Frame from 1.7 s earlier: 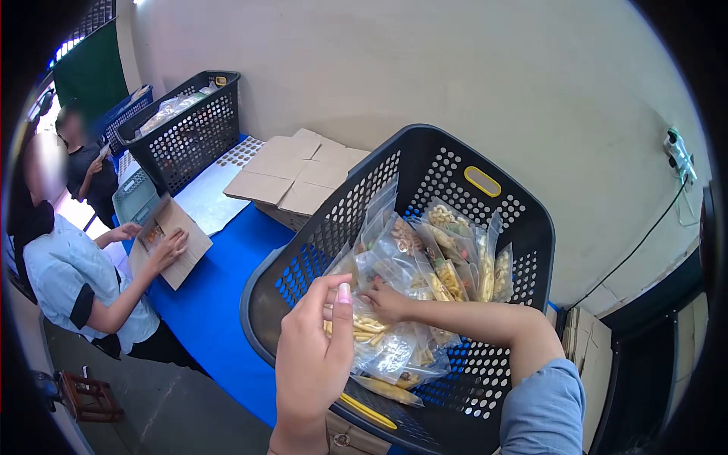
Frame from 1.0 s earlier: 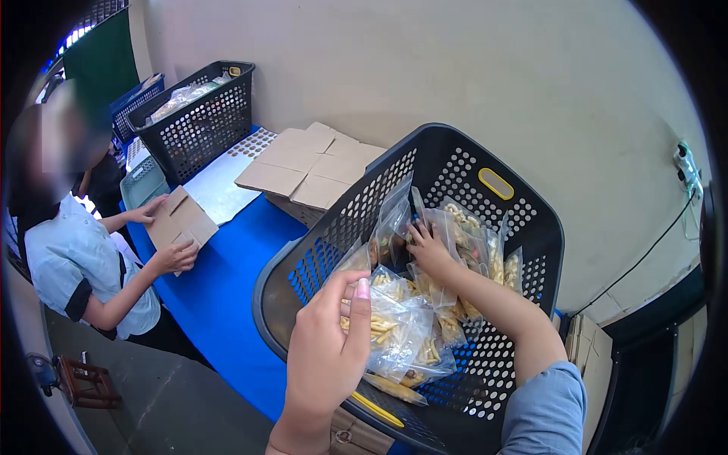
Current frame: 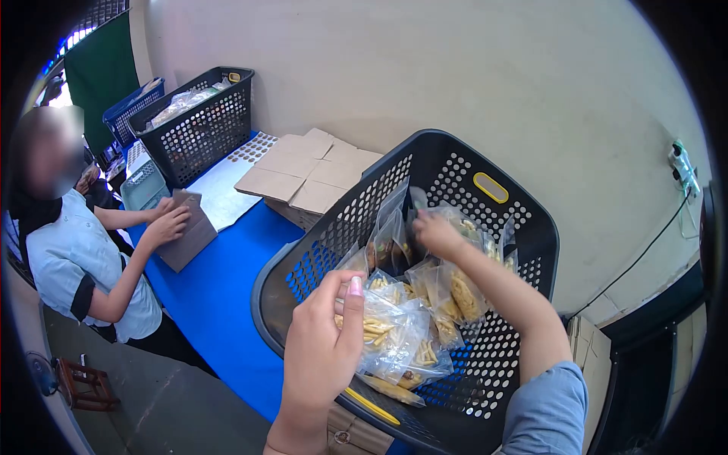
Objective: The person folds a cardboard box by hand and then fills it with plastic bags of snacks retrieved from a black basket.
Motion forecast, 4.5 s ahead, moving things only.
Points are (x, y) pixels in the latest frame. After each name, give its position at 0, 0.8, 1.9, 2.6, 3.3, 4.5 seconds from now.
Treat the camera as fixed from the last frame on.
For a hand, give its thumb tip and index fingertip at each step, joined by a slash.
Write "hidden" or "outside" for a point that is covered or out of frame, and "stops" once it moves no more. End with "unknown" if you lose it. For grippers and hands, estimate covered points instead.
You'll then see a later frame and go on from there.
black perforated basket with yellow handles: (419, 292) (421, 291) (449, 286) (454, 288) (460, 286) (453, 283)
right hand: (427, 240)/(426, 239) (447, 330)/(462, 328) (453, 310)/(443, 305) (408, 293)/(402, 291) (409, 293)/(411, 282) (431, 284)/(429, 284)

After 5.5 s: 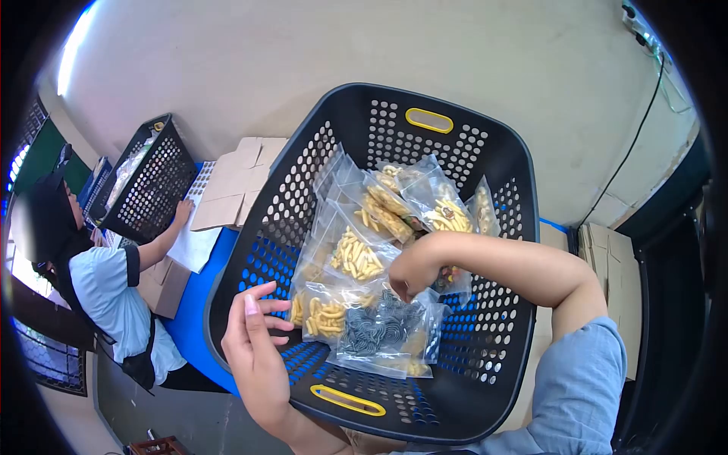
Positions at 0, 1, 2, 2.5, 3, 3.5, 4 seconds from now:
black perforated basket with yellow handles: (381, 262) (381, 261) (381, 264) (396, 259) (401, 262) (389, 263) (397, 264)
left hand: (246, 296)/(272, 289) (246, 291)/(271, 286) (248, 291)/(273, 285) (255, 289)/(271, 281) stops
right hand: (414, 302)/(411, 299) (360, 292)/(363, 296) (350, 281)/(353, 281) (330, 274)/(322, 260) (342, 305)/(305, 275) (369, 332)/(338, 356) (321, 253)/(279, 237)

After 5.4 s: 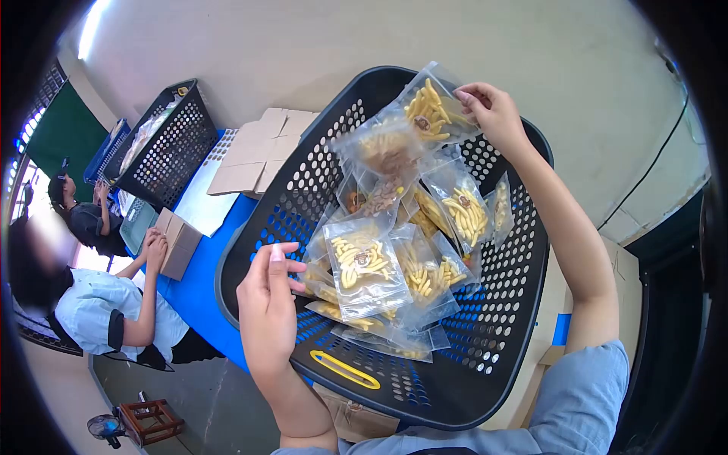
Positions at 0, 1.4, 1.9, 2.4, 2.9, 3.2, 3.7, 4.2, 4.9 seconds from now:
black perforated basket with yellow handles: (392, 250) (413, 232) stops
clear bag of yellow snack sticks: (423, 116) (537, 431) (540, 440) (552, 434) (541, 443) (534, 441) (537, 439) (541, 434) outside
left hand: (275, 247)/(295, 249) outside/(525, 439) outside/(540, 439) (539, 454)/(547, 428) (539, 449)/(545, 419) (534, 431)/(538, 418) (533, 449)/(536, 414) (523, 435)/(522, 424) outside/(528, 451)
right hand: (463, 96)/(458, 95) (614, 442)/(651, 423) (539, 451)/(545, 430) (553, 447)/(555, 431) (559, 429)/(553, 425) (564, 425)/(543, 422) outside/(545, 429) (570, 424)/(555, 425) (544, 447)/(545, 433)

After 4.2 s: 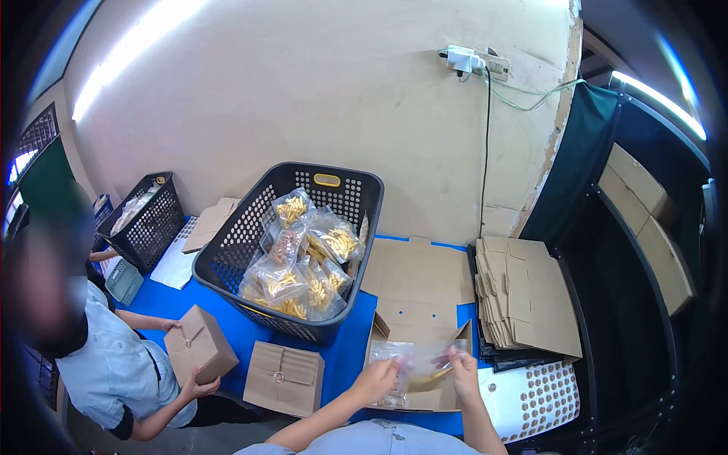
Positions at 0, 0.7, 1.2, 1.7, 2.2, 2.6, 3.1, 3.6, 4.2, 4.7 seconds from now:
clear bag of yellow snack sticks: (425, 366) (410, 379) (420, 368) (413, 388) (413, 345) (422, 369) (411, 344) (430, 369) (439, 369) (427, 380)
left hand: (400, 363)/(405, 362) (402, 376)/(407, 373) (404, 371)/(408, 357) (401, 367)/(409, 368) (422, 367)/(410, 334) (400, 348)/(415, 349) (410, 355)/(410, 348) (420, 388)/(416, 352) (401, 354)/(406, 351) (401, 396)/(388, 377)
right hand: (450, 350)/(438, 357) (418, 364)/(418, 356) (426, 371)/(421, 358) (425, 363)/(423, 355) (409, 367)/(410, 347) (431, 345)/(431, 344) (430, 348)/(437, 331) (453, 346)/(449, 346) (468, 343)/(452, 349) (429, 381)/(452, 360)

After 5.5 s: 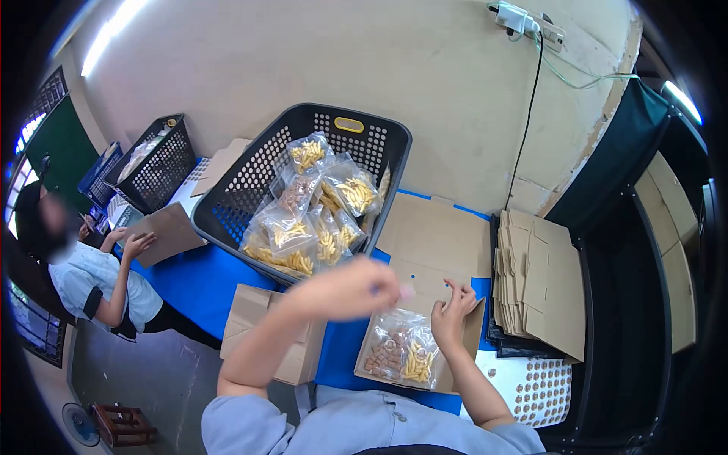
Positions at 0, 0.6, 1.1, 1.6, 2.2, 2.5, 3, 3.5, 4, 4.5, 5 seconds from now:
clear bag of brown snacks: hidden hidden hidden hidden hidden (309, 196) (428, 326) (439, 342) (417, 343) stops
left hand: (405, 295)/(388, 305) (310, 264)/(309, 261) (289, 193)/(292, 192) (288, 239)/(286, 229) (285, 234)/(281, 222) (293, 179)/(299, 170) (407, 319)/(446, 324) (423, 357)/(392, 283) (413, 344)/(416, 338) (417, 346)/(419, 338) (425, 372)/(415, 341)
right hand: (445, 307)/(449, 281) (338, 263)/(328, 261) (339, 260)/(330, 253) (336, 258)/(330, 253) (336, 254)/(330, 249) (392, 234)/(393, 212) (474, 340)/(506, 281) (464, 343)/(456, 338) (430, 346)/(426, 339) (442, 345)/(429, 344) (432, 350)/(430, 353)

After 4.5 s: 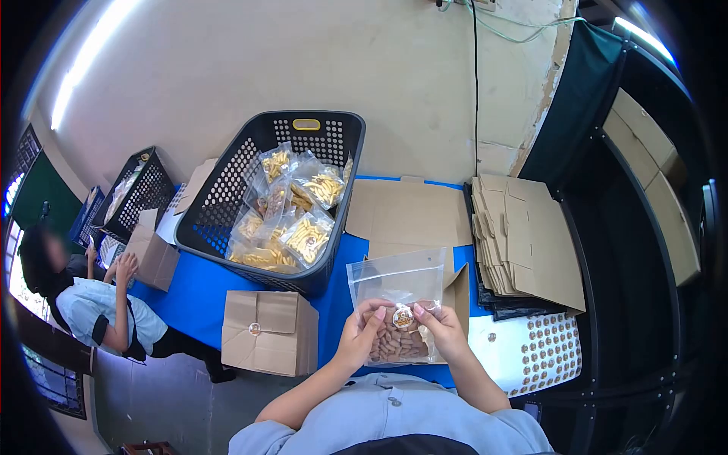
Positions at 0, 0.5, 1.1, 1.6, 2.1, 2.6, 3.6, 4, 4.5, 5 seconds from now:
clear bag of brown snacks: (398, 313) (398, 316) (398, 327) (413, 336) (394, 319) (400, 332) (423, 338) (458, 331) (454, 332) (444, 333)
left hand: (388, 313)/(391, 305) (407, 340)/(393, 311) (392, 328)/(395, 321) (371, 312)/(381, 295) (394, 327)/(374, 287) (398, 328)/(403, 316) (392, 306)/(397, 290) (418, 349)/(422, 329) (425, 353)/(434, 347) (426, 335)/(427, 332)
right hand: (414, 309)/(403, 310) (409, 317)/(408, 321) (419, 328)/(413, 326) (445, 321)/(428, 315) (413, 324)/(404, 302) (407, 321)/(410, 312) (402, 325)/(393, 334) (477, 302)/(479, 307) (469, 312)/(471, 316) (456, 310)/(457, 316)

